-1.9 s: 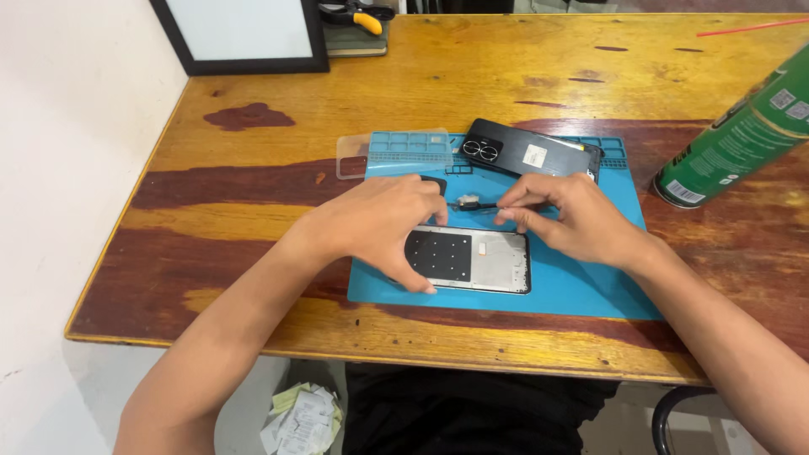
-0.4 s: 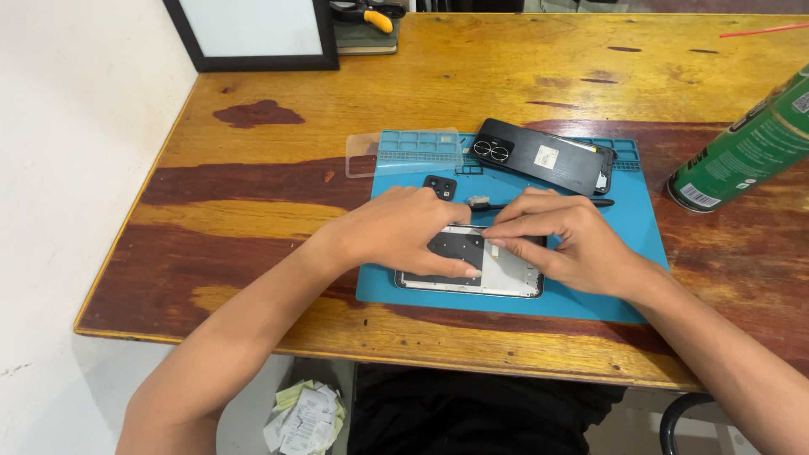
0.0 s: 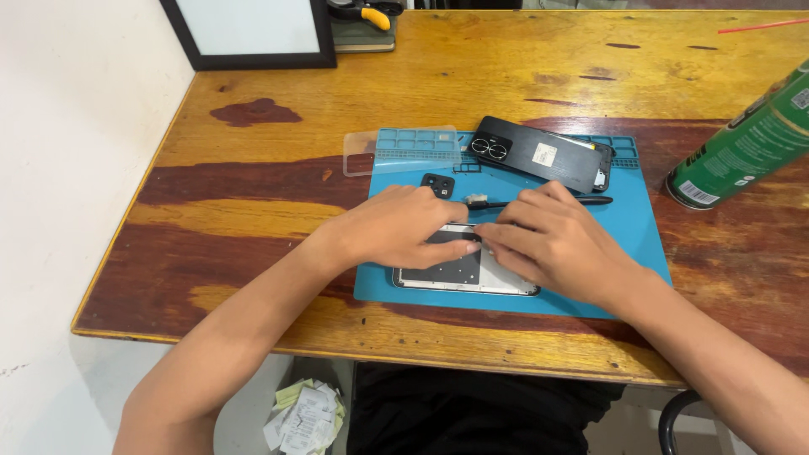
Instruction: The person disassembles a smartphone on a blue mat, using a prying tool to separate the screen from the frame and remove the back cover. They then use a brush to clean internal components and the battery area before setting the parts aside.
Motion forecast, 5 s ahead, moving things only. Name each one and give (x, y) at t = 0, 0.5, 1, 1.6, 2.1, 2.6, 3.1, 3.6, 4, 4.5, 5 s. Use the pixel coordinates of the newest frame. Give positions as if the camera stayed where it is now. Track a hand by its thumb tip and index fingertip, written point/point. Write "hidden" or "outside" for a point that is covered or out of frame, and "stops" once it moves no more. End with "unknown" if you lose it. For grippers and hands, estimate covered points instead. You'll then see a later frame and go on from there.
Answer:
silver phone frame with black pad: (465, 260) (469, 260) (450, 255) (430, 250) (451, 229) (478, 270) (483, 276) (481, 276) (473, 272) (439, 239) (478, 228)
left hand: (471, 251)/(454, 234) (472, 253)/(454, 235) (459, 244)/(425, 237) (438, 236)/(415, 232) (458, 220)/(440, 199) (480, 268)/(485, 249) (481, 272)/(475, 253) (478, 269)/(484, 252) (466, 273)/(467, 255) (424, 238)/(427, 221) (464, 204)/(453, 217)
right hand: (493, 253)/(482, 229) (507, 242)/(480, 222) (516, 245)/(487, 223) (521, 241)/(499, 219) (528, 218)/(513, 201) (488, 256)/(477, 233) (495, 252)/(473, 233) (495, 250)/(472, 229) (503, 251)/(474, 229) (531, 227)/(516, 215) (467, 275)/(441, 264)

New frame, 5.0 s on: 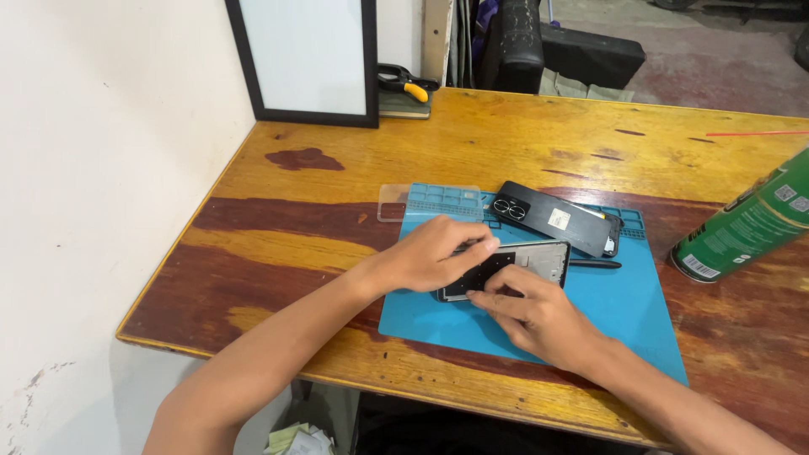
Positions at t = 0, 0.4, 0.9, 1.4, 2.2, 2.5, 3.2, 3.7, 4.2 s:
silver phone frame with black pad: (503, 268) (515, 265) (514, 261) (514, 262) (519, 264) (518, 264) (495, 274) (496, 272) (513, 215)
left hand: (493, 245)/(480, 257) (490, 221)/(496, 256) (489, 216)/(492, 254) (492, 222)/(490, 246) (504, 244)/(496, 250) (504, 244)/(499, 248) (489, 245)/(489, 250) (489, 245)/(485, 251) (494, 228)/(498, 217)
right hand: (489, 312)/(467, 298) (470, 293)/(465, 283) (471, 290)/(464, 282) (466, 300)/(455, 284) (493, 314)/(466, 293) (513, 313)/(485, 293) (555, 310)/(524, 292) (597, 312)/(559, 290) (595, 242)/(588, 232)

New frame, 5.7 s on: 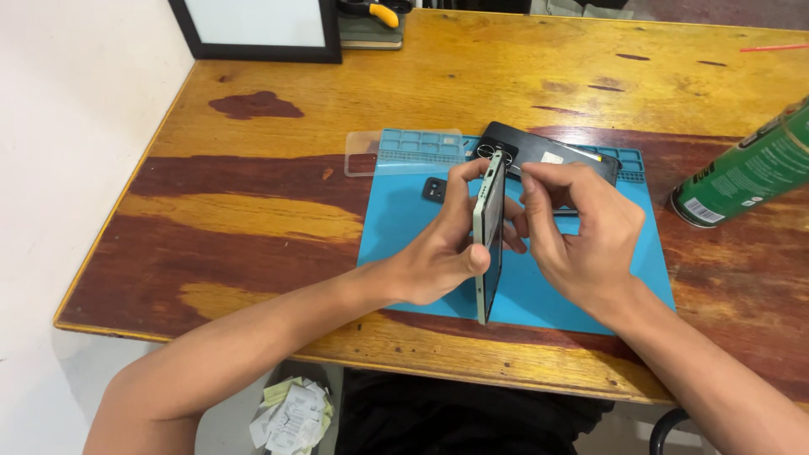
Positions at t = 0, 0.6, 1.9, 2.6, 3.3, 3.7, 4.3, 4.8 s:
silver phone frame with black pad: (489, 236) (492, 239) (490, 238) (478, 232) (467, 220) (472, 221) stops
left hand: (479, 260)/(496, 161) (481, 274)/(499, 168) (481, 271)/(499, 167) (470, 229)/(491, 173) (453, 175)/(463, 178) (460, 187)/(466, 156) (474, 211)/(469, 164) (489, 229)/(473, 164)
right hand: (526, 180)/(532, 168) (522, 180)/(531, 167) (520, 180)/(528, 168) (514, 222)/(491, 192) (528, 266)/(493, 244) (545, 285)/(507, 271) (523, 276)/(521, 283) (517, 291)/(505, 293)

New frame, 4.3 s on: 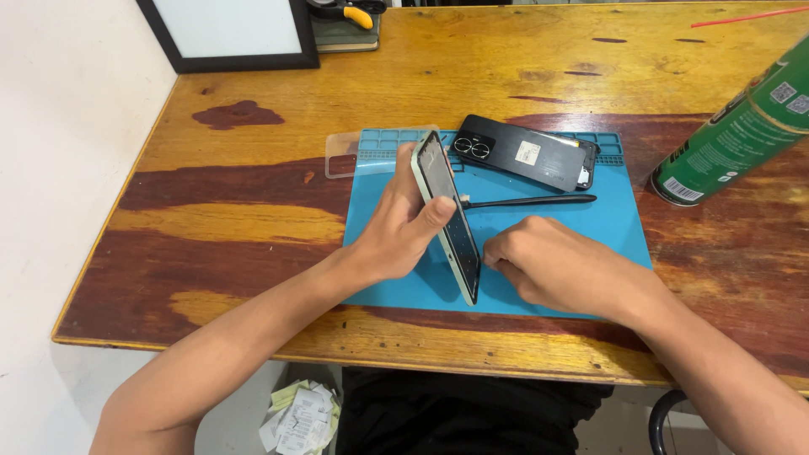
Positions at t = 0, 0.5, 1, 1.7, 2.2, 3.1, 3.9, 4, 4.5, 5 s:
silver phone frame with black pad: (447, 217) (449, 219) (428, 242) (419, 257) (424, 258) (426, 255) (424, 255) (425, 255) (429, 260) (433, 257)
left hand: (444, 204)/(444, 157) (460, 221)/(447, 158) (436, 154)/(486, 184) (451, 174)/(475, 241) (456, 175)/(480, 247) (455, 177)/(486, 236) (450, 176)/(475, 235) (452, 177)/(475, 237) (456, 179)/(482, 238) (454, 175)/(481, 236)
right hand: (505, 266)/(504, 272) (498, 281)/(487, 284) (497, 201)/(490, 166) (485, 201)/(484, 188) (478, 202)/(480, 192) (478, 204)/(474, 194) (484, 220)/(462, 193) (489, 216)/(467, 191) (488, 203)/(481, 187) (485, 204)/(481, 192)

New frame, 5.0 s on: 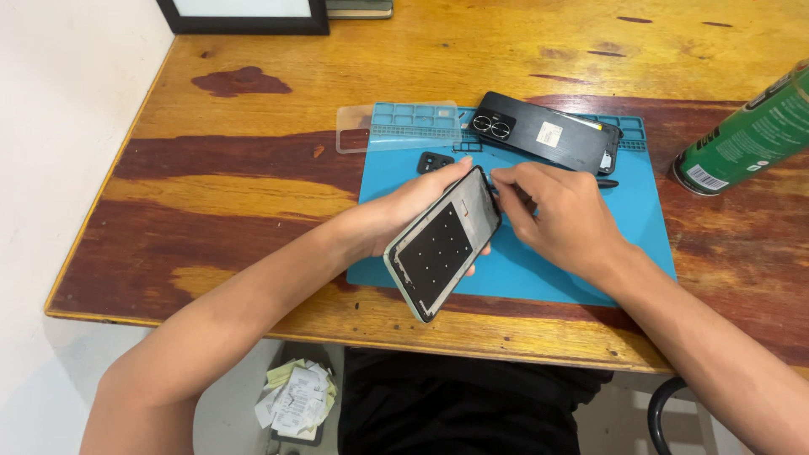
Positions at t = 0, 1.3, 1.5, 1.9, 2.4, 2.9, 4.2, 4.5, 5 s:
right hand: (501, 189)/(498, 176) (500, 187)/(498, 171) (499, 186)/(497, 172) (498, 190)/(497, 173) (500, 183)/(498, 171) (498, 186)/(496, 171) (497, 194)/(494, 182) (500, 205)/(493, 190) (513, 220)/(495, 203)

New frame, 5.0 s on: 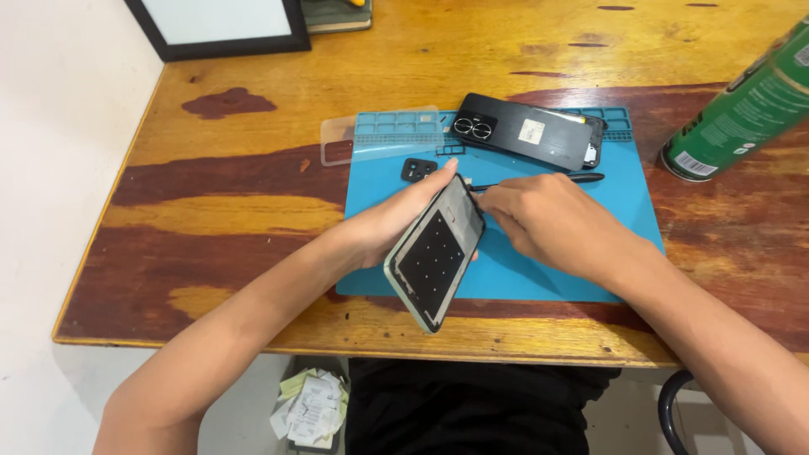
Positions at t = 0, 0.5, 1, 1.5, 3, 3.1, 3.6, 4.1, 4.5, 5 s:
silver phone frame with black pad: (435, 252) (427, 253) (423, 257) (436, 277) (402, 151) (403, 157) (396, 182) (412, 186) (465, 250) (459, 260)
black cleaning brush: (575, 178) (575, 178) (575, 178) (575, 178) (524, 281) (521, 236) (545, 262) (533, 246) (557, 171) (515, 214)
black phone back cover: (523, 130) (523, 130) (523, 130) (523, 130) (523, 130) (523, 130) (523, 130) (523, 130) (550, 191) (593, 177)
left hand: (453, 160)/(481, 217) (452, 162)/(482, 206) (459, 166)/(486, 206) (474, 180)/(490, 206) (384, 151)/(363, 104) (386, 159)/(366, 114) (368, 217)/(353, 138) (385, 222)/(378, 150) (420, 278)/(437, 207) (410, 291)/(421, 218)
right hand: (499, 219)/(481, 205) (503, 228)/(508, 230) (501, 235)/(513, 244) (496, 272)/(490, 275) (545, 272)/(547, 277) (531, 233)/(544, 239) (552, 259)/(560, 260) (541, 259)/(536, 245) (541, 188)/(542, 191) (505, 223)/(526, 219)

